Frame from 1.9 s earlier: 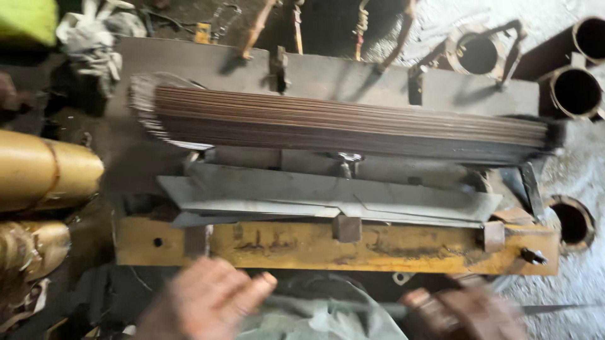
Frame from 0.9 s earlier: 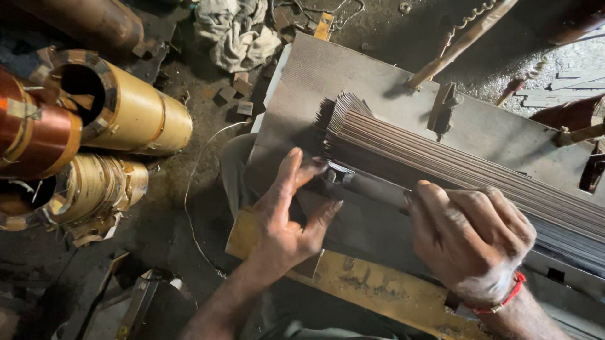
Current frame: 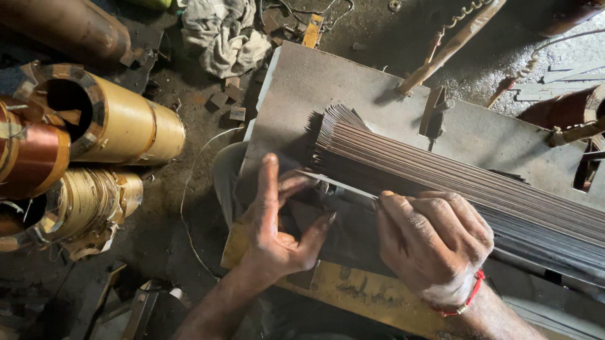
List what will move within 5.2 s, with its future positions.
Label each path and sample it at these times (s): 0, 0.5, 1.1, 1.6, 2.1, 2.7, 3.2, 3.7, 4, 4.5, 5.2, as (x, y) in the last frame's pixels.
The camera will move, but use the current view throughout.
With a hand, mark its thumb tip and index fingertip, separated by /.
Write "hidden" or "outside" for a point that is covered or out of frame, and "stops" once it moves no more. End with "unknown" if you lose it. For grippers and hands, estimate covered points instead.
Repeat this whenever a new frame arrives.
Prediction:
thin grey steel lamination strip: (367, 195) (362, 193) (360, 194) (478, 252) (489, 258) (491, 251) (481, 241) (458, 241) (472, 238) (473, 235) hidden
left hand: (327, 215)/(270, 153) (327, 213)/(276, 150) (325, 216)/(280, 150) (315, 214)/(280, 157) (327, 212)/(276, 152) (307, 214)/(280, 155) (302, 190)/(267, 143) (293, 191)/(291, 169) (296, 190)/(281, 173) (315, 188)/(293, 171) (345, 209)/(362, 203)
right hand: (385, 198)/(389, 196) (380, 194)/(385, 196) (374, 196)/(381, 200) (373, 195)/(379, 201) (374, 199)/(381, 198) (375, 197)/(374, 201) (369, 204)/(367, 194) (549, 276)/(560, 275) (567, 275)/(584, 281) (562, 272)/(574, 274) (591, 291)/(589, 276)

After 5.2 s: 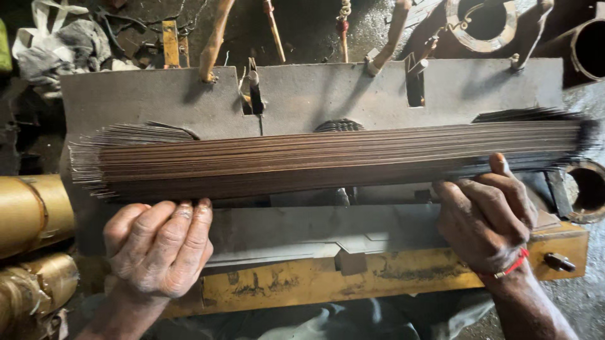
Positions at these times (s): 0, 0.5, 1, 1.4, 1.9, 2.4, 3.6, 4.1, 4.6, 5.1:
thin grey steel lamination strip: (336, 226) (336, 226) (336, 226) (336, 228) (333, 227) (354, 248) (470, 183) (492, 183) (495, 179) (348, 201)
left hand: (193, 217)/(205, 204) (201, 209)/(207, 207) (221, 214)/(219, 205) (304, 261)/(289, 206) (304, 267)/(291, 213) (336, 281)/(331, 236) (470, 184)/(487, 175) (503, 187)/(516, 177) (506, 187)/(514, 173) (322, 217)/(335, 200)
right hand: (452, 193)/(440, 181) (452, 194)/(442, 185) (399, 227)/(399, 207) (369, 253)/(376, 207) (366, 253)/(364, 207) (386, 282)/(399, 218) (502, 210)/(534, 184) (507, 212)/(528, 188) (520, 219)/(534, 190) (498, 188)/(505, 186)

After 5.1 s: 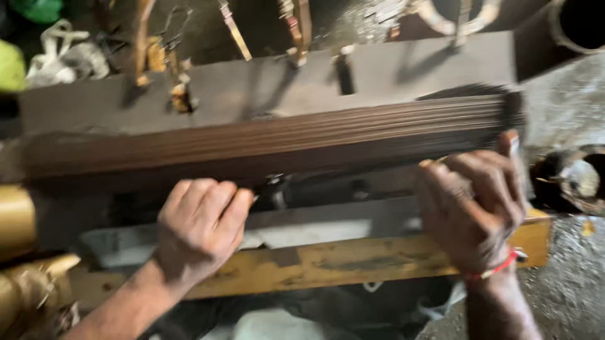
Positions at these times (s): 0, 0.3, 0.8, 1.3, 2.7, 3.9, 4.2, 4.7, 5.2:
thin grey steel lamination strip: (269, 192) (294, 180) (277, 180) (273, 178) hidden hidden hidden hidden hidden
thin grey steel lamination strip: (293, 225) (293, 225) (293, 225) (293, 225) (272, 222) (170, 197) (178, 183) (171, 188) (164, 188)
left hand: (246, 207)/(252, 190) (226, 181)/(232, 186) (225, 177)/(227, 185) (242, 179)/(231, 195) (240, 252)/(233, 213) (127, 224)/(61, 203) (135, 229)/(60, 198) (129, 233)/(49, 201) (136, 224)/(75, 201)
right hand: (428, 173)/(428, 170) (438, 173)/(441, 176) (427, 172)/(432, 174) (424, 177)/(426, 173) (301, 249)/(281, 198) (178, 197)/(172, 204) (180, 182)/(164, 181) (173, 186)/(156, 186) (156, 191)/(137, 188)

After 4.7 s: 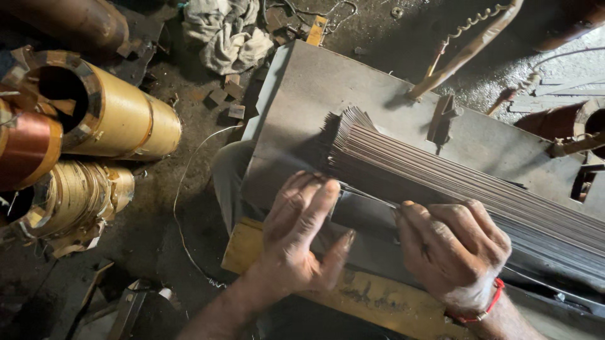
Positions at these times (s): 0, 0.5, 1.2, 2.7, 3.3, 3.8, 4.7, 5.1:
thin grey steel lamination strip: (389, 205) (370, 198) (480, 258) (469, 239) hidden hidden hidden hidden
thin grey steel lamination strip: hidden hidden hidden (455, 289) (455, 289) (455, 289) (462, 293) (469, 298)
left hand: (348, 234)/(330, 180) (337, 221)/(305, 174) (326, 210)/(297, 178) (356, 206)/(356, 208) (377, 212)/(360, 221) (385, 210)/(373, 217) (433, 308)/(440, 265) (436, 319)/(451, 270)
right hand: (406, 209)/(409, 208) (388, 206)/(391, 200) (378, 199)/(376, 198) (529, 269)/(549, 277) (556, 289)/(547, 280) (537, 308)/(549, 299) (476, 316)/(483, 279) (479, 319)/(512, 290)

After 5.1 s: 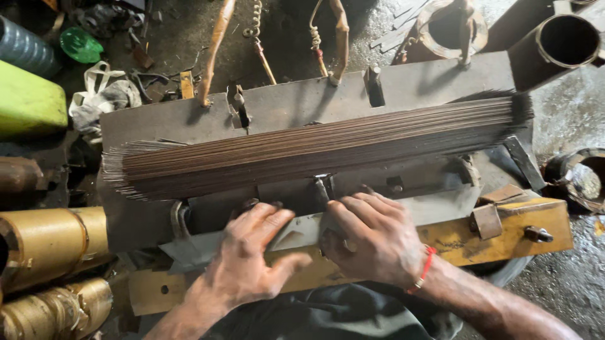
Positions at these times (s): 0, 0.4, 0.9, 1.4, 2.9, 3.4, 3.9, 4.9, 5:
thin grey steel lamination strip: (312, 229) (319, 191) (436, 181) (442, 163) (455, 167) (393, 176) (331, 186) (316, 184) (314, 184)
left hand: (301, 259)/(287, 215) (247, 208)/(245, 199) (410, 191)/(422, 173) (423, 166)/(436, 157) (440, 171)/(454, 156) (425, 177)/(422, 173) (293, 198)/(299, 192) (290, 177)/(290, 186) (288, 176)/(288, 186)
right hand: (330, 240)/(331, 204) (469, 176)/(463, 168) (477, 188)/(480, 180) (485, 177)/(497, 155) (495, 193)/(488, 167) (515, 180)/(519, 158) (456, 168)/(452, 169) (446, 178)/(445, 178) (445, 178)/(444, 177)

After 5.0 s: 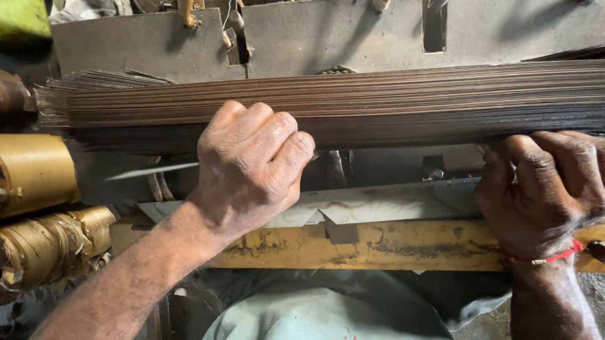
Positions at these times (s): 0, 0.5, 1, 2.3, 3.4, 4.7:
thin grey steel lamination strip: (326, 149) (330, 151) (332, 151) (318, 155) (343, 149) (332, 141)
left hand: (292, 138)/(289, 153) (295, 132)/(291, 151) (289, 144)/(294, 155) (296, 150)/(288, 163) (303, 155)/(297, 159) (293, 156)/(288, 164)
right hand: (504, 161)/(504, 161) (505, 159)/(504, 160) (504, 162)/(501, 164) outside (446, 219)/(412, 169) (482, 183)/(478, 144)

